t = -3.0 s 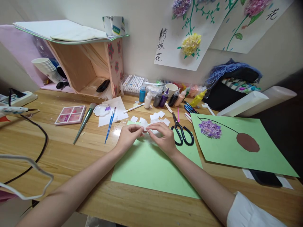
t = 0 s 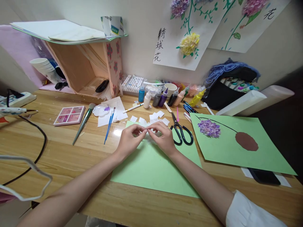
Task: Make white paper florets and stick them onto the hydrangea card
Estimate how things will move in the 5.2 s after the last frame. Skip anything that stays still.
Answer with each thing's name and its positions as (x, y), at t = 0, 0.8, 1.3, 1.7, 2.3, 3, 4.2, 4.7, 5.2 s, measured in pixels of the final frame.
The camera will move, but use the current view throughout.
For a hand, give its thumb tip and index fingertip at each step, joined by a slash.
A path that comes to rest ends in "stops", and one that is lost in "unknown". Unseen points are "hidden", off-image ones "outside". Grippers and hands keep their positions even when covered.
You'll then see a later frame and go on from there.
right hand: (149, 130)/(147, 129) (147, 132)/(142, 129) (147, 132)/(144, 132) (148, 131)/(146, 132) (147, 133)/(146, 136) (149, 131)/(148, 132) stops

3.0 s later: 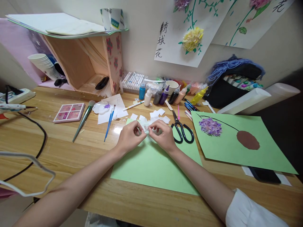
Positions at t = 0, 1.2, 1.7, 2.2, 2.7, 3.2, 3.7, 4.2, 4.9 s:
white tissue paper square: (134, 117) (134, 117) (134, 117) (134, 117) (134, 117) (134, 117) (137, 116) (145, 125) (147, 129)
left hand: (144, 131)/(142, 132) (145, 130)/(146, 130) (144, 129)/(144, 129) (146, 131)/(144, 131) (142, 129)/(142, 130) (131, 121)/(135, 118) (135, 116)/(135, 118) (146, 126)/(145, 125) (145, 128)/(147, 129)
right hand: (150, 129)/(148, 130) (149, 130)/(148, 131) (150, 128)/(150, 130) (149, 130)/(149, 131) (154, 125)/(154, 126) (153, 127)/(150, 126) (154, 125)/(151, 125) (148, 128)/(147, 129) (149, 127)/(148, 129)

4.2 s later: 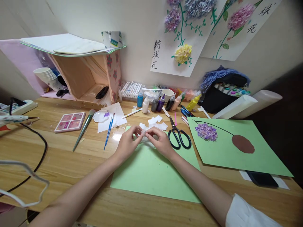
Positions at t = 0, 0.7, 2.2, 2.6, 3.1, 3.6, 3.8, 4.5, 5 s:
left hand: (144, 134)/(143, 132) (144, 135)/(145, 136) (144, 135)/(143, 137) (144, 136)/(144, 137) (144, 135)/(145, 136) stops

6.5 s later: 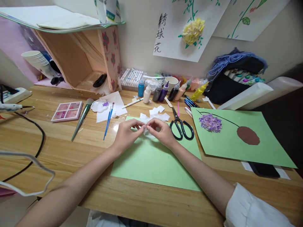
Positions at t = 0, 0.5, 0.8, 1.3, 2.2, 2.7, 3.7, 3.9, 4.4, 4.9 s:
left hand: (145, 126)/(146, 127) (143, 125)/(144, 126) (143, 123)/(143, 125) (144, 125)/(142, 126) (150, 130)/(147, 130) (143, 122)/(143, 128) (145, 123)/(147, 125) (146, 124)/(146, 124) (143, 124)/(142, 125) (142, 127)/(142, 128)
right hand: (146, 126)/(147, 128) (147, 125)/(148, 127) (148, 124)/(149, 126) (151, 124)/(152, 127) (149, 123)/(147, 125) (148, 126)/(149, 125) (148, 126)/(143, 120) (148, 126)/(143, 119) (147, 129)/(139, 121) (148, 125)/(145, 124)

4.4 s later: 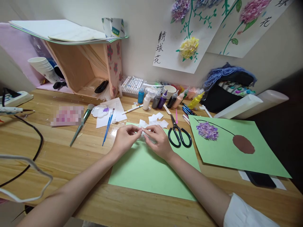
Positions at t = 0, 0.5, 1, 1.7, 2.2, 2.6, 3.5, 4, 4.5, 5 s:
left hand: (143, 131)/(141, 132) (142, 134)/(141, 135) (144, 136)/(144, 137) (143, 135)/(142, 138) (141, 135)/(140, 137) (142, 135)/(141, 137) (143, 134)/(144, 135) (144, 136)/(145, 137) stops
right hand: (146, 136)/(139, 128) (148, 132)/(144, 131) (147, 134)/(146, 136) (146, 135)/(146, 136) (147, 135)/(148, 137) (147, 135)/(147, 137) (147, 135)/(147, 137) (147, 135)/(148, 138) stops

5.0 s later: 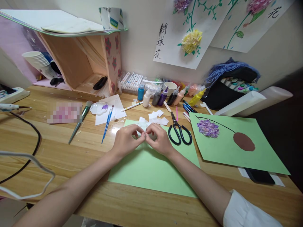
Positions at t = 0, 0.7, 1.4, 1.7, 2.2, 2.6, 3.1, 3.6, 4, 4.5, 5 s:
left hand: (143, 134)/(144, 135) (143, 134)/(143, 134) (143, 134)/(142, 134) (144, 134)/(143, 134) (143, 133)/(142, 134) (143, 132)/(142, 133) (144, 133)/(143, 134) (143, 131)/(141, 134) (145, 130)/(144, 134) (141, 133)/(140, 134) (136, 129)/(135, 131)
right hand: (146, 134)/(148, 137) (146, 134)/(147, 136) (146, 134)/(147, 136) (146, 134)/(147, 136) (146, 134)/(147, 136) (149, 131)/(149, 133) (147, 133)/(148, 135) (147, 131)/(148, 133) (147, 131)/(147, 133) (149, 130)/(149, 132) (153, 126)/(153, 128)

